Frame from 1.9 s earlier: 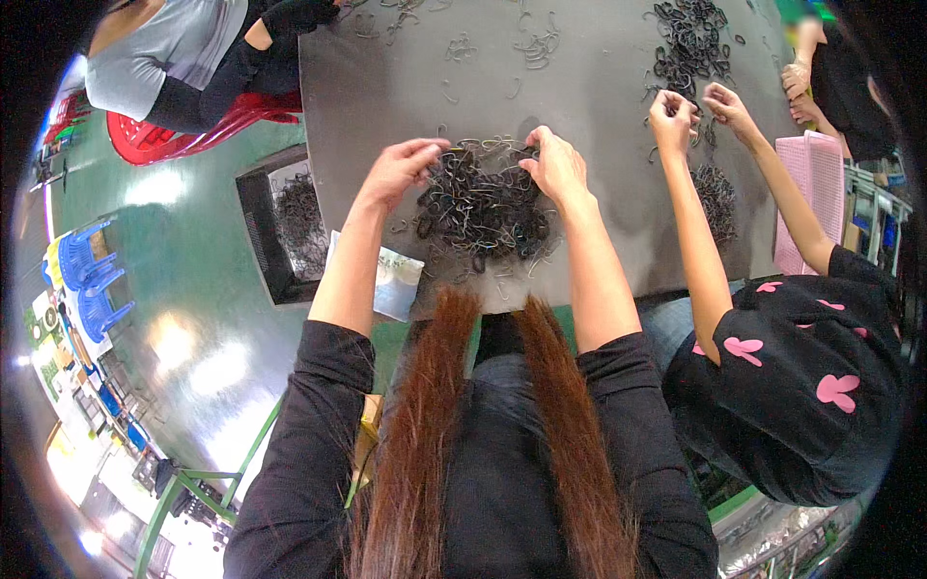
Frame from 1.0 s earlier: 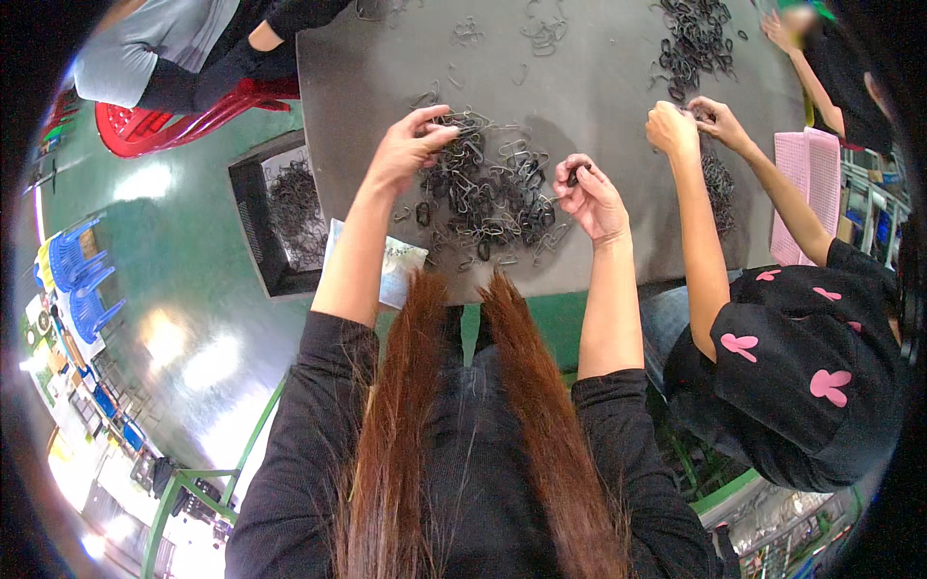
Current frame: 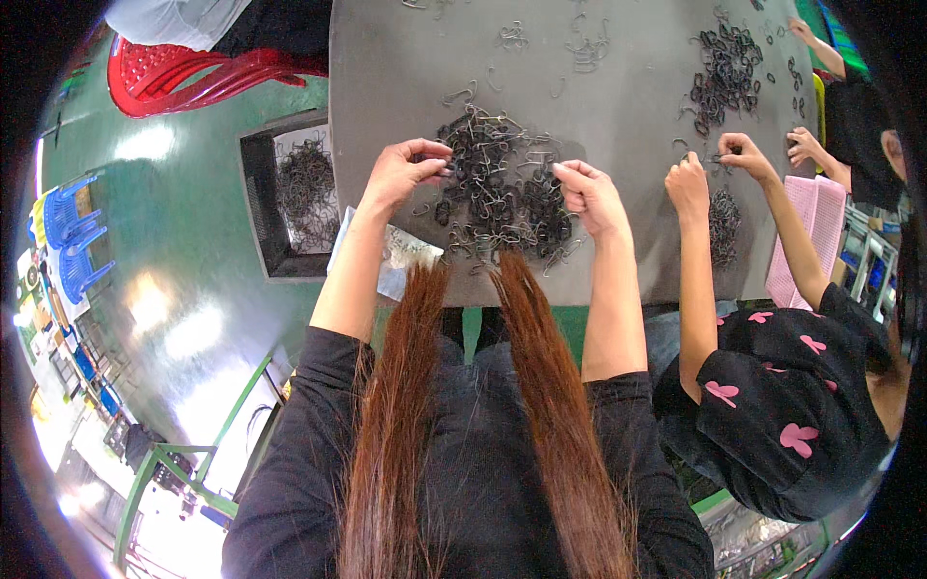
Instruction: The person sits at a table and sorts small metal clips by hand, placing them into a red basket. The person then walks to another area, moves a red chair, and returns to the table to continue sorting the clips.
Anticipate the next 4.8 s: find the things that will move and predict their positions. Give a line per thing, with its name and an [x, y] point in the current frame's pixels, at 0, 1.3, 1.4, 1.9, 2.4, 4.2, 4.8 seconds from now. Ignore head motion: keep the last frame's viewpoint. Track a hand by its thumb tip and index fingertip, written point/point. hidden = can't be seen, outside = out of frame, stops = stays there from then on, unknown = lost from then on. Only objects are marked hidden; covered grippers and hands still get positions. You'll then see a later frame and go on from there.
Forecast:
handful of black clips: [559, 172] [557, 157] [563, 161] [601, 195] hidden [552, 144] [598, 183]
left hand: [442, 162]/[448, 152] [464, 130]/[446, 123] [463, 130]/[450, 128] [504, 134]/[477, 121] [461, 128]/[454, 121] [461, 127]/[460, 129] [465, 144]/[454, 133]
right hand: [560, 172]/[556, 170] [557, 156]/[556, 160] [563, 161]/[568, 161] [619, 176]/[604, 184] [555, 148]/[561, 142] [553, 146]/[563, 149] [587, 173]/[590, 176]

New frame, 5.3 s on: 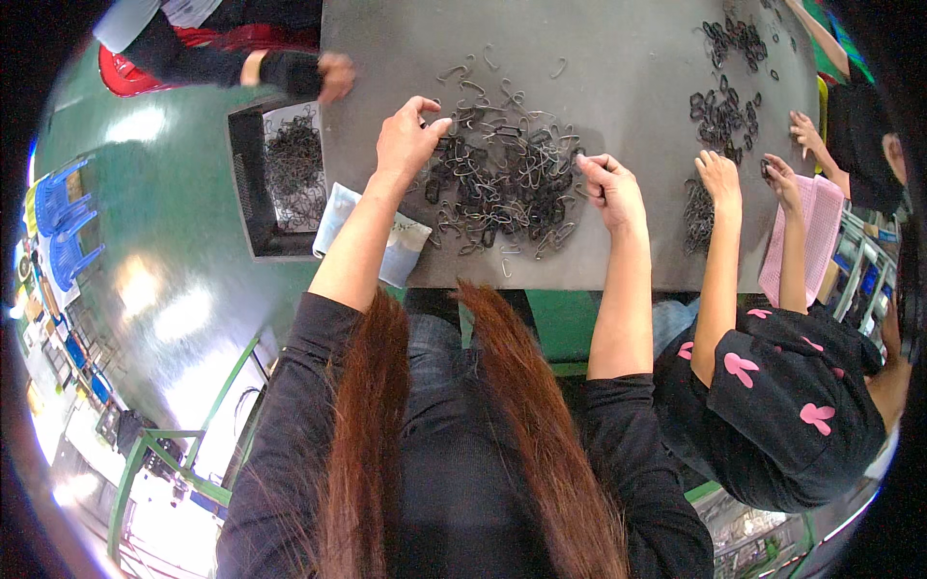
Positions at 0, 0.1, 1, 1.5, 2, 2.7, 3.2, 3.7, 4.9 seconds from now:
handful of black clips: [581, 158] [580, 158] [572, 165] [567, 169] [545, 165] [508, 159] [461, 210] hidden hidden
handful of black clips: hidden hidden hidden hidden [396, 141] hidden hidden [361, 202] hidden
left hand: [449, 123]/[436, 112] [461, 123]/[447, 109] [475, 112]/[468, 108] [449, 123]/[444, 120] [388, 109]/[413, 105] [423, 211]/[408, 201] [424, 214]/[410, 204] [366, 178]/[368, 175] outside
right hand: [578, 161]/[585, 167] [581, 165]/[589, 171] [554, 169]/[573, 157] [582, 171]/[573, 172] [478, 122]/[485, 110] [488, 144]/[485, 151] [446, 195]/[441, 192] [421, 204]/[436, 199] outside

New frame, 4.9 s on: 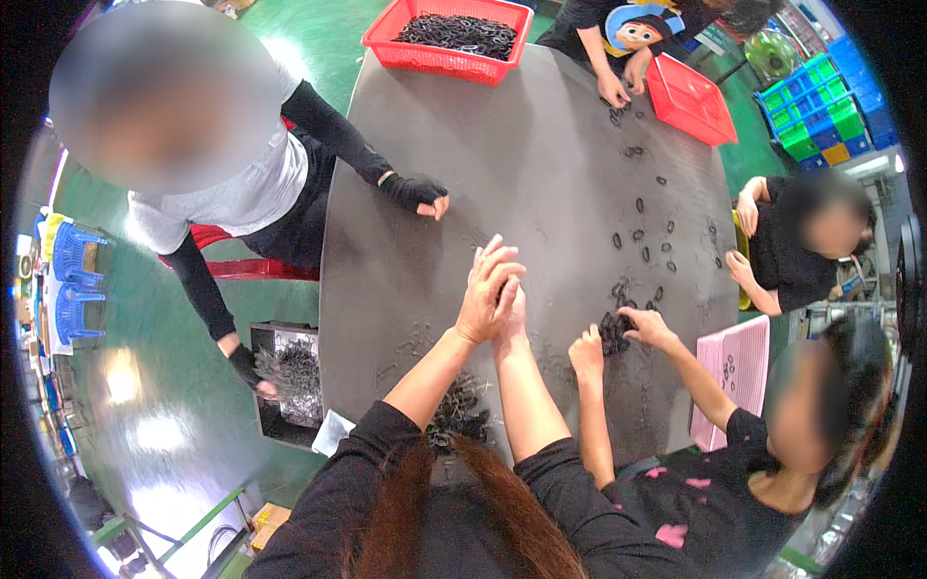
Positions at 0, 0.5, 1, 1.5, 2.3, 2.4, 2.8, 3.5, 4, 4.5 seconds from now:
pile of black clips and wire hooks: [461, 410] [461, 410] [461, 410] [440, 422] [436, 447] stops
handful of black clips: hidden hidden hidden hidden hidden hidden hidden hidden [416, 373] [428, 350]
left hand: [514, 282]/[518, 272] [434, 257]/[440, 248] [415, 345]/[418, 339] [429, 394]/[433, 386] [440, 362]/[443, 350] [437, 364]/[440, 353] [459, 412]/[457, 403] [460, 378]/[451, 369] [424, 363]/[428, 362] [446, 356]/[439, 356]
right hand: [513, 266]/[499, 258] [541, 30]/[519, 37] [520, 313]/[530, 305] [467, 428]/[486, 409] [507, 413]/[508, 406] [498, 402]/[500, 398] [480, 379]/[485, 380] [468, 404]/[481, 407] [487, 402]/[485, 395] [472, 393]/[480, 383]

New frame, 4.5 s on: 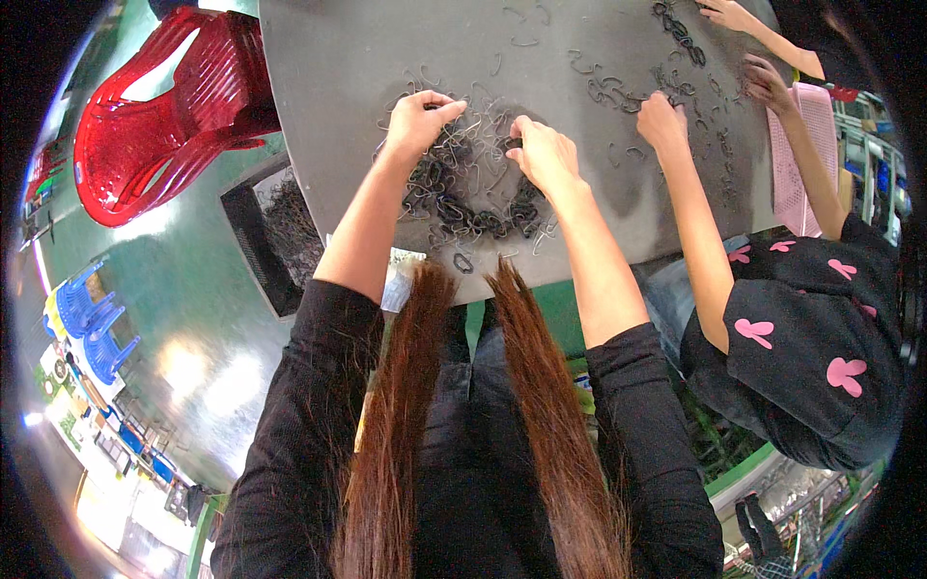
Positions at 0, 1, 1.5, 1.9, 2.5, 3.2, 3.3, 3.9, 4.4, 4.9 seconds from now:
handful of black clips: [433, 107] [445, 146] [452, 168] [474, 158] [476, 173] [480, 191] [490, 202] [484, 196] [458, 194] [458, 196]
handful of black clips: hidden hidden hidden hidden [598, 211] [602, 231] [612, 230] hidden hidden hidden
left hand: [461, 106]/[452, 111] [432, 124]/[426, 131] [460, 142]/[465, 142] [483, 122]/[492, 140] [518, 177]/[509, 165] [497, 165]/[489, 184] [511, 179]/[503, 192] [506, 198]/[496, 189] [471, 167]/[468, 170] [469, 167]/[478, 165]
right hand: [513, 153]/[519, 136] [525, 148]/[530, 144] [505, 157]/[515, 151] [532, 186]/[547, 181] [598, 183]/[585, 186] [609, 219]/[604, 219] [627, 221]/[613, 214] [520, 229]/[536, 218] [518, 215]/[536, 210] [520, 200]/[535, 194]

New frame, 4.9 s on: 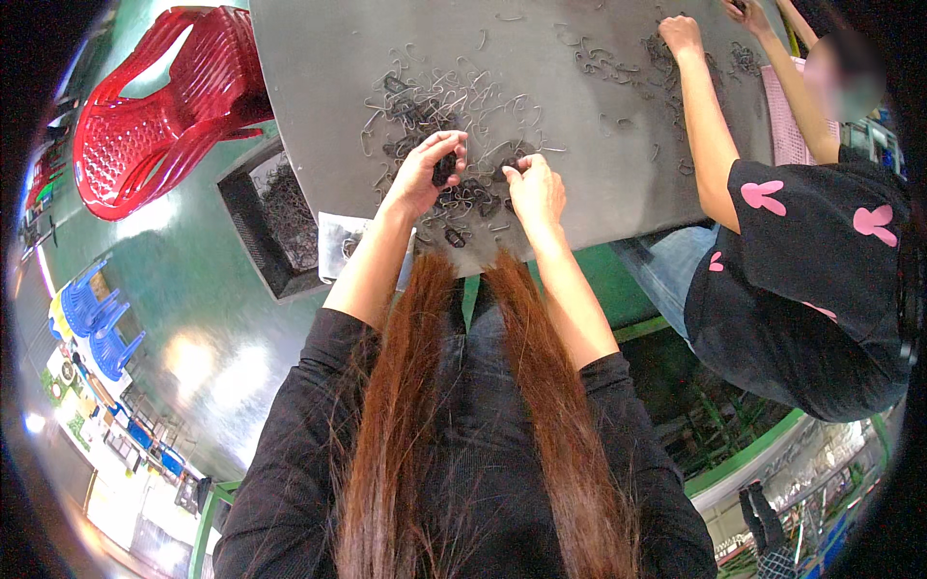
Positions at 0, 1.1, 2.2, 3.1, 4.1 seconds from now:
handful of black clips: [443, 168] [480, 14] hidden hidden hidden
left hand: [452, 138]/[462, 137] outside [482, 199]/[482, 185] [442, 174]/[434, 161] [402, 154]/[409, 157]
right hand: [508, 171]/[524, 165] [514, 39]/[516, 12] [513, 174]/[520, 164] [530, 177]/[528, 172] [518, 164]/[514, 159]

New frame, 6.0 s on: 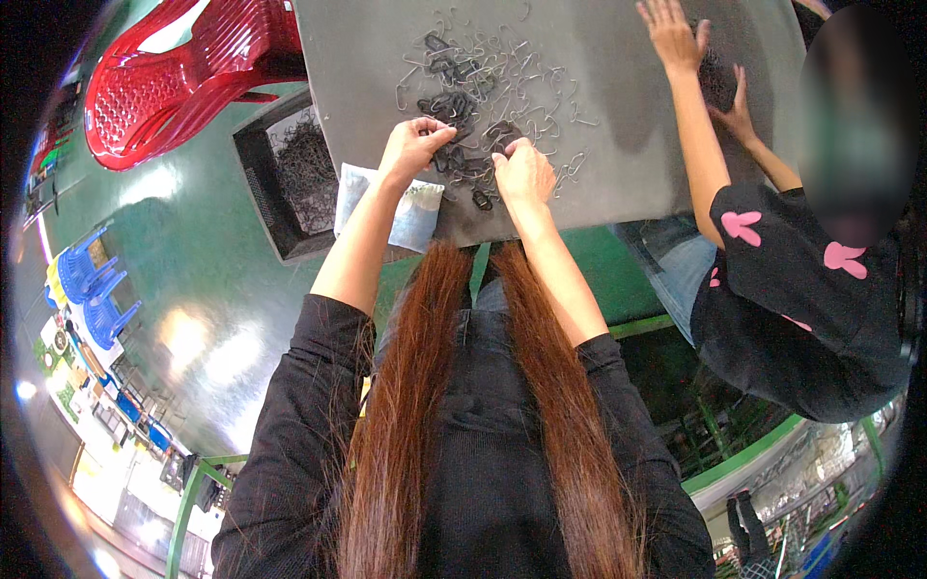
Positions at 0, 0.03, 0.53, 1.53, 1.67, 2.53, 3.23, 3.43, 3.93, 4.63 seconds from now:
pile of black clips and wire hooks: [471, 116] [471, 116] [471, 116] [471, 116] [471, 116] [471, 116] [475, 127] [484, 98] [458, 106] [458, 106]
handful of black clips: hidden hidden hidden [478, 7] outside hidden hidden hidden hidden hidden
left hand: [456, 133]/[448, 136] [456, 134]/[448, 138] [448, 146]/[443, 152] [517, 22]/[508, 17] [532, 2]/outside outside [455, 91]/[440, 70] [461, 83]/[446, 66] [430, 92]/[417, 85] [425, 108]/[418, 117]
right hand: [499, 156]/[514, 153] [498, 155]/[512, 153] [504, 135]/[510, 130] [498, 2]/[470, 4] outside unknown

